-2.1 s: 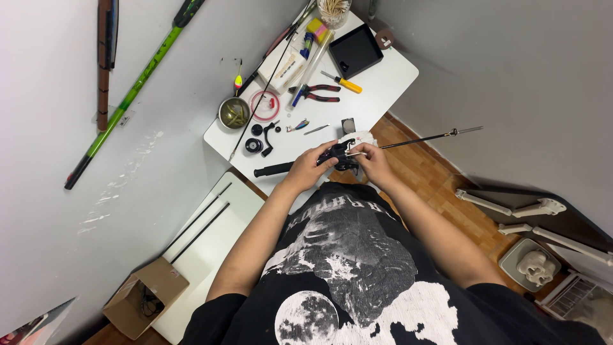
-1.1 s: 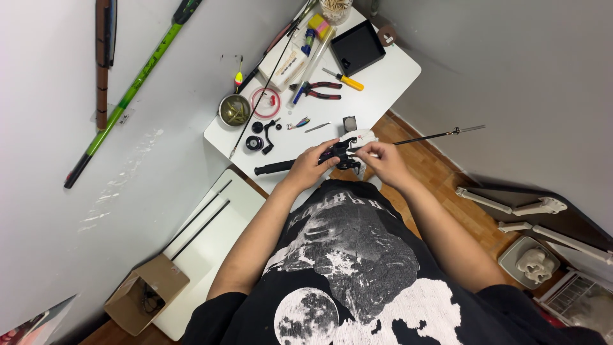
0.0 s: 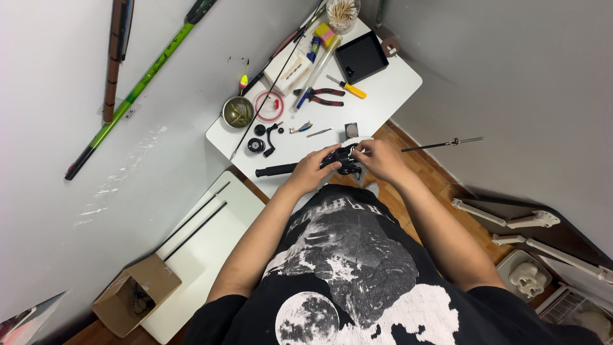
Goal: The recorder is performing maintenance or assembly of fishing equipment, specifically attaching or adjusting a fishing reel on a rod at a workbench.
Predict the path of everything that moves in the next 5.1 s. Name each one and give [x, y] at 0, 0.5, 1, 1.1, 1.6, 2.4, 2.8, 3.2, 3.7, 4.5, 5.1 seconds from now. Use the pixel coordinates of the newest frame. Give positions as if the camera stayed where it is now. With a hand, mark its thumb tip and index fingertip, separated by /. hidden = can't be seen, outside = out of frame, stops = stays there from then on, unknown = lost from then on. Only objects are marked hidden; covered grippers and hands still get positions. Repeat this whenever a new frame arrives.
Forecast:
cotton swab: [357, 150] [356, 152] [358, 152] [358, 153] [359, 153] [365, 154] [373, 153] [365, 144] [360, 146] [359, 154] [361, 159]
left hand: [342, 165]/[340, 145] [342, 166]/[341, 145] [343, 166]/[342, 142] [344, 166]/[342, 140] [344, 169]/[342, 148] [349, 173]/[344, 149] [353, 173]/[346, 150] [350, 157]/[343, 139] [352, 168]/[338, 137] stops
right hand: [355, 154]/[357, 155] [357, 155]/[364, 159] [361, 153]/[362, 156] [359, 154]/[361, 156] [359, 152]/[361, 156] [366, 156]/[366, 160] [372, 155]/[370, 155] [363, 145]/[364, 143] [355, 147]/[356, 150] [361, 157]/[358, 155] [363, 162]/[367, 167]

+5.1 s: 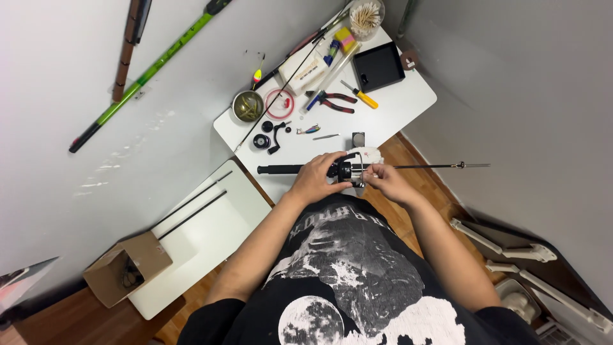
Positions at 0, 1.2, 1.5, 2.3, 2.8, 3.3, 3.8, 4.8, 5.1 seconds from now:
cotton swab: [362, 172] [368, 164] [366, 166] [368, 160] [369, 162] [367, 160] [365, 163] [359, 170] [359, 171]
right hand: [363, 176]/[366, 181] [365, 166]/[363, 166] [364, 168]/[364, 168] [367, 162]/[364, 162] [370, 162]/[368, 163] [364, 163]/[363, 162] [361, 164]/[360, 166] [359, 172]/[359, 177] [360, 175]/[361, 180]

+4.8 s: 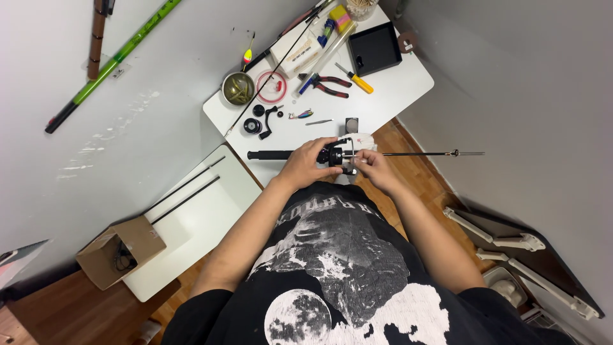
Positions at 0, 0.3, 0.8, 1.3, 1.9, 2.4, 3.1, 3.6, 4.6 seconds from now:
cotton swab: [353, 158] [354, 160] [355, 161] [354, 159] [352, 159] [351, 156] [357, 151] [360, 146] [349, 158]
left hand: [341, 172]/[335, 138] [341, 172]/[335, 139] [341, 172]/[334, 139] [340, 172]/[334, 139] [340, 172]/[334, 138] [340, 172]/[333, 138] [339, 175]/[330, 142] [336, 164]/[328, 139] [334, 153]/[331, 135]
right hand: [353, 160]/[354, 165] [355, 163]/[355, 168] [356, 165]/[357, 171] [356, 158]/[354, 169] [354, 161]/[355, 166] [353, 159]/[358, 163] [355, 151]/[358, 154] [360, 149]/[356, 149] [349, 163]/[349, 164]

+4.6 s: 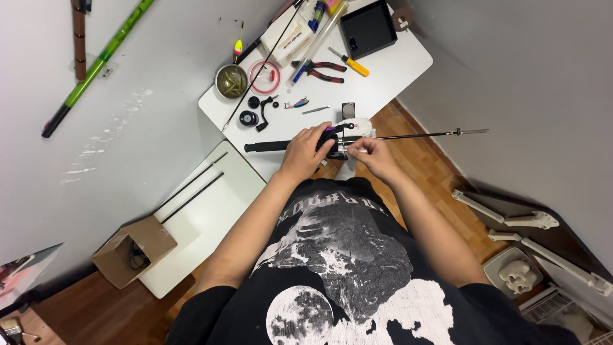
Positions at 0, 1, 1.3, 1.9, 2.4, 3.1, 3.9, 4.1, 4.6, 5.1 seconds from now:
right hand: [350, 151]/[350, 153] [350, 145]/[350, 144] [350, 144]/[351, 144] [350, 142]/[351, 139] [351, 140]/[353, 138] [352, 138]/[350, 139] [350, 145]/[348, 148] [350, 145]/[346, 148] [351, 146]/[351, 154] [352, 151]/[351, 161]

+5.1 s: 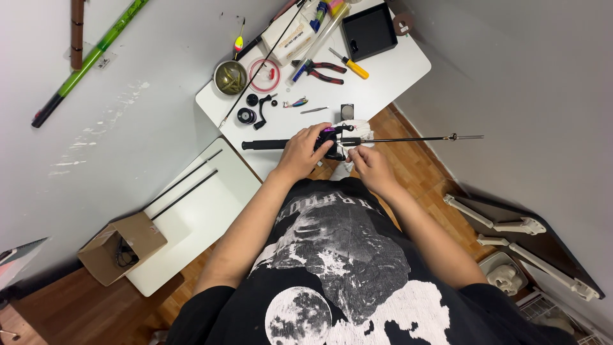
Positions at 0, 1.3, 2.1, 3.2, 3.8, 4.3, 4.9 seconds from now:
cotton swab: [349, 153] [353, 143] [350, 145] [354, 156] [350, 155] [357, 139] [364, 139]
right hand: [350, 152]/[349, 162] [357, 148]/[359, 156] [352, 150]/[353, 155] [355, 153]/[356, 158] [352, 153]/[354, 156] [361, 144]/[361, 148] [366, 143]/[368, 147]

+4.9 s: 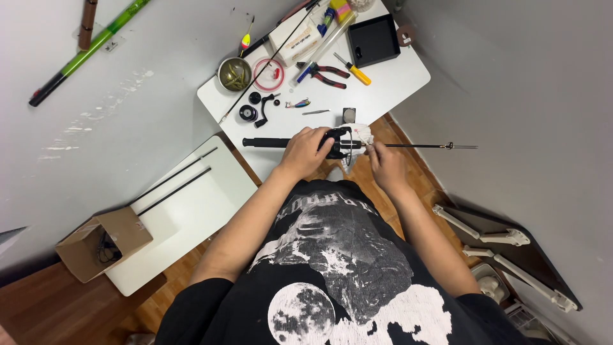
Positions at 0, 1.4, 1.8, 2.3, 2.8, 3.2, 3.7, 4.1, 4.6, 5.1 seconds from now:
cotton swab: [366, 143] [358, 154] [365, 146] [368, 147] [358, 151] [361, 147] [351, 150] [343, 153] [336, 157] [336, 158]
left hand: [333, 142]/[329, 131] [333, 140]/[328, 132] [332, 140]/[327, 133] [332, 140]/[328, 134] [332, 140]/[328, 129] [312, 130]/[313, 121] [316, 142]/[317, 136] [318, 146]/[319, 141] [325, 152]/[331, 135] [324, 153]/[330, 138]
right hand: [368, 147]/[369, 151] [358, 155]/[358, 157] [366, 149]/[370, 155] [370, 151]/[372, 156] [357, 154]/[358, 156] [363, 150]/[364, 154] [377, 146]/[372, 157] [343, 159]/[348, 169] [335, 162]/[339, 171] [335, 163]/[335, 172]

